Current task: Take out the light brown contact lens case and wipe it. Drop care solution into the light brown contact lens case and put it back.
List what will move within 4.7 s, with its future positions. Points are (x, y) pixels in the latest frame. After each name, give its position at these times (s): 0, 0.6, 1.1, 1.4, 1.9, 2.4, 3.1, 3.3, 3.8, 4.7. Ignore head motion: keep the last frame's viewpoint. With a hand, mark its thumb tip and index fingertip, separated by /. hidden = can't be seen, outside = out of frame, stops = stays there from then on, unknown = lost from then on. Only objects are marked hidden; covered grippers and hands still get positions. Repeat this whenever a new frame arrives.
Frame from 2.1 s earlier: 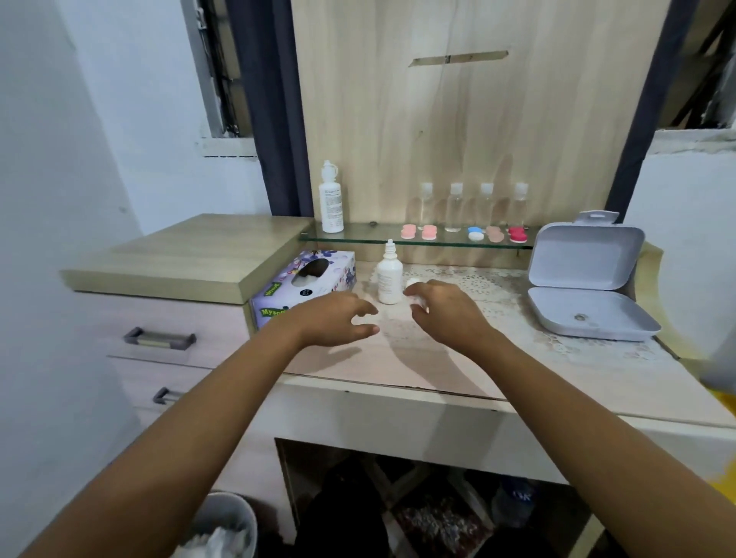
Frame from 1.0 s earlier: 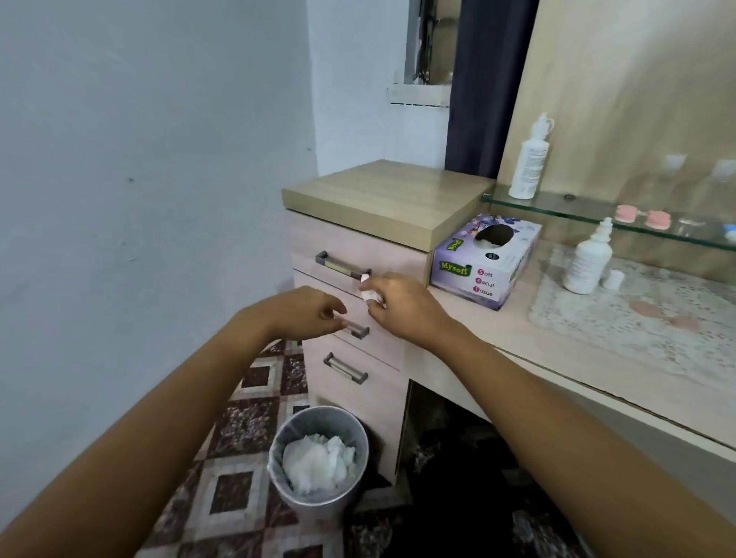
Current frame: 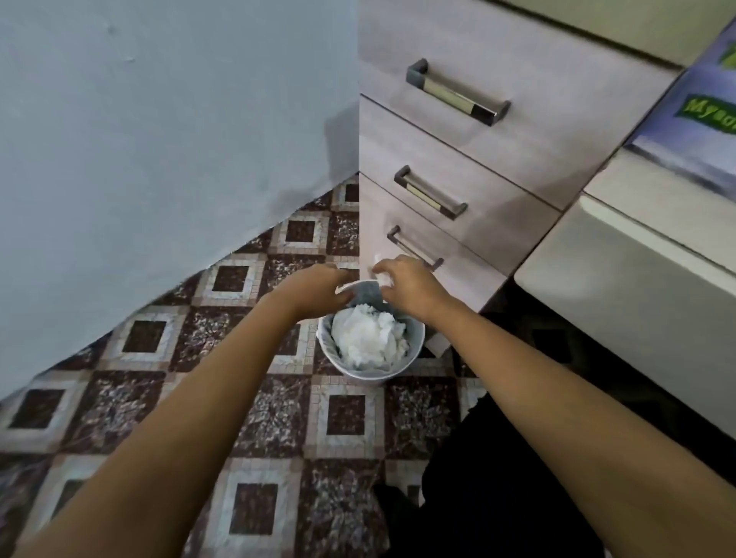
left hand: (353, 291)/(351, 281) (358, 302)/(352, 290) (360, 237)/(363, 217) (402, 178)/(401, 143) outside outside outside outside outside outside
right hand: (381, 287)/(373, 269) (380, 291)/(374, 278) (393, 232)/(384, 213) (431, 163)/(421, 132) outside outside outside outside outside outside

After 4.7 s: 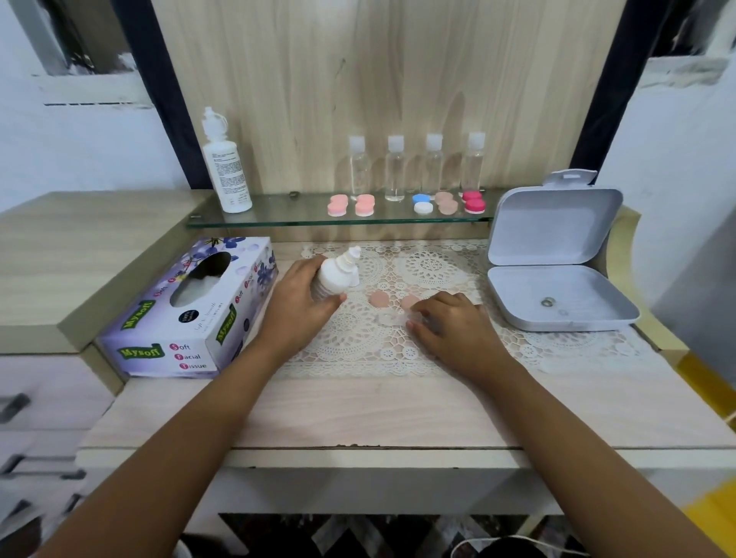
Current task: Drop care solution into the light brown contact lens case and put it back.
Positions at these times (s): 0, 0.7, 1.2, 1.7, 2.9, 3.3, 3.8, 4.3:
small white care solution bottle: (335, 276) (348, 302) (352, 300) (354, 298) (358, 299) (369, 296) (379, 299) (379, 298)
left hand: (343, 292)/(330, 256) (334, 321)/(341, 284) (330, 314)/(344, 281) (331, 302)/(350, 276) (332, 304)/(352, 278) (345, 307)/(360, 276) (358, 305)/(372, 278) (359, 306)/(371, 278)

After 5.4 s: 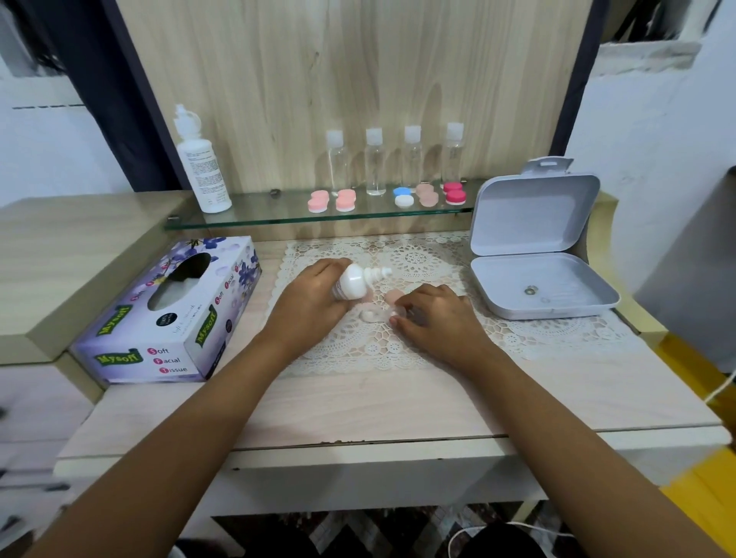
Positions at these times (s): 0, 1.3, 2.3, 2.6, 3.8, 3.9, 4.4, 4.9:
small white care solution bottle: (352, 282) (286, 268) stops
light brown lens case cap: (367, 296) (367, 296) (367, 297) (364, 296) (369, 311) stops
left hand: (360, 295)/(352, 261) (346, 270)/(342, 249) (357, 300)/(381, 269) (361, 300)/(372, 284) (380, 319)/(381, 301) (378, 322)/(384, 302) (386, 323)/(378, 294) (387, 321)/(373, 297)

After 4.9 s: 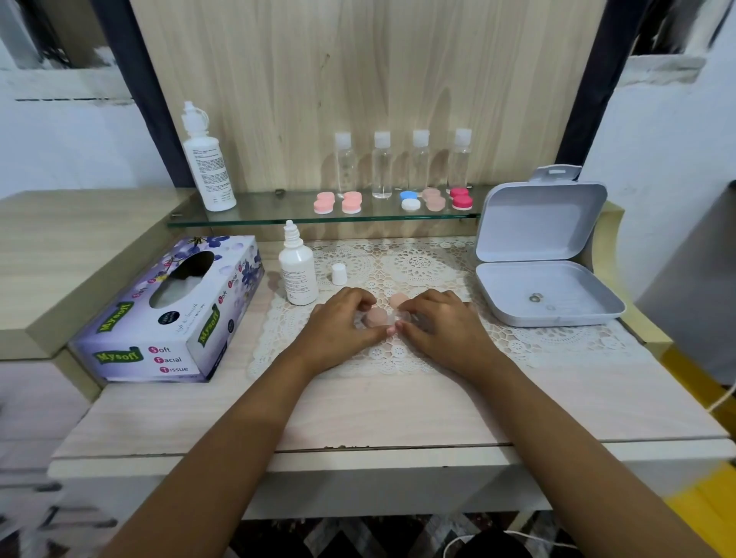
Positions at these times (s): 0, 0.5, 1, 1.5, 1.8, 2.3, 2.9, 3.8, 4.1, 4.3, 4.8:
light brown lens case cap: (398, 299) (398, 299) (398, 299) (398, 299) (398, 299) (399, 300) (396, 302) (395, 315) stops
left hand: (392, 326)/(379, 302) (394, 324)/(387, 307) (381, 323)/(383, 310) (386, 323)/(376, 317) stops
right hand: (396, 319)/(397, 309) (396, 316)/(395, 305) (397, 318)/(394, 304) (397, 317)/(393, 305) (398, 318)/(394, 306) (410, 307)/(404, 295) (403, 306)/(389, 295) (396, 320)/(390, 311) (388, 324)/(389, 309) (395, 321)/(396, 311) (388, 320)/(388, 306)

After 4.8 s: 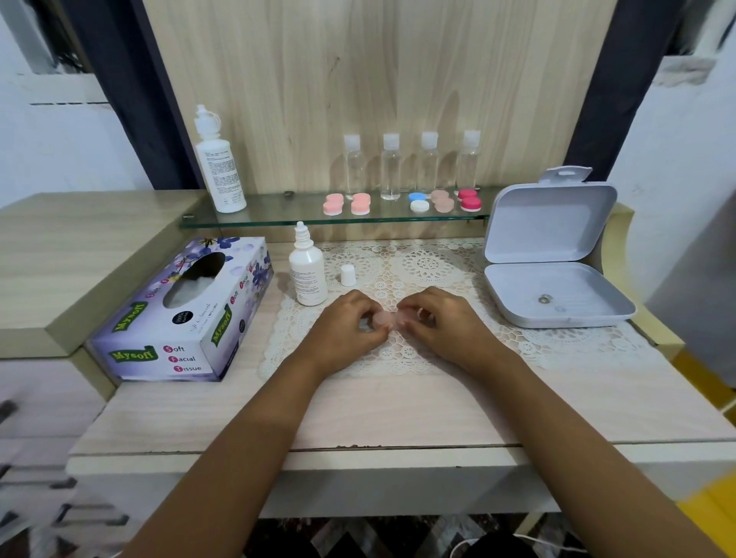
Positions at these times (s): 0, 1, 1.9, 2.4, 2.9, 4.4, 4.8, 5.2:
clear base of light brown contact lens case: (393, 321) (393, 321) (394, 322) (395, 321) (395, 322) (389, 312) (386, 238) (391, 205)
light brown lens case cap: (383, 319) (383, 319) (383, 318) (384, 319) (385, 320) (381, 311) (382, 241) (391, 206)
light brown lens case cap: (405, 316) (404, 319) (406, 317) (407, 316) (405, 316) (398, 303) (390, 227) (391, 196)
left hand: (392, 324)/(386, 314) (390, 325)/(385, 316) (390, 325)/(386, 315) (392, 324)/(386, 315) (393, 326)/(385, 316) (383, 319)/(382, 304) (389, 245)/(377, 239) (395, 204)/(377, 203)
right hand: (397, 321)/(397, 307) (402, 320)/(396, 303) (403, 321)/(396, 301) (401, 319)/(398, 302) (401, 319)/(402, 311) (426, 316)/(428, 321) stops

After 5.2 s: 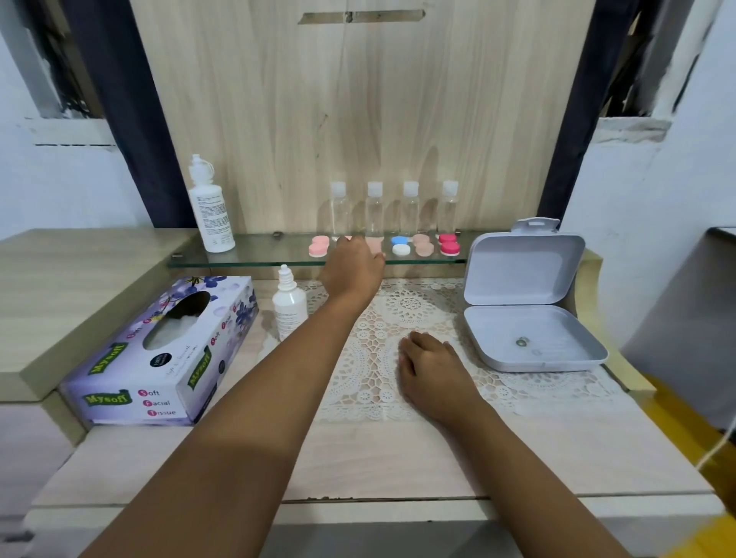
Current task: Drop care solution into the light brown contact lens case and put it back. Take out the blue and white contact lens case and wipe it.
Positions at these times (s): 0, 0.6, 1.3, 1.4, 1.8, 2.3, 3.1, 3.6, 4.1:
blue and white contact lens case: (400, 245) (400, 245) (405, 244) (403, 242) (387, 282) (373, 355) (375, 361) stops
left hand: (378, 248)/(361, 245) (385, 242)/(364, 236) (408, 245)/(389, 242) (406, 244)/(391, 241) (389, 291)/(383, 281) (361, 367)/(371, 352) (372, 367)/(375, 354) (373, 370)/(373, 351) (374, 369)/(377, 346)
right hand: (406, 354)/(406, 362) (405, 353)/(406, 361) (407, 355)/(408, 364) (407, 355)/(407, 363) (406, 355)/(405, 361) (406, 356)/(400, 350) (375, 363)/(374, 354) stops

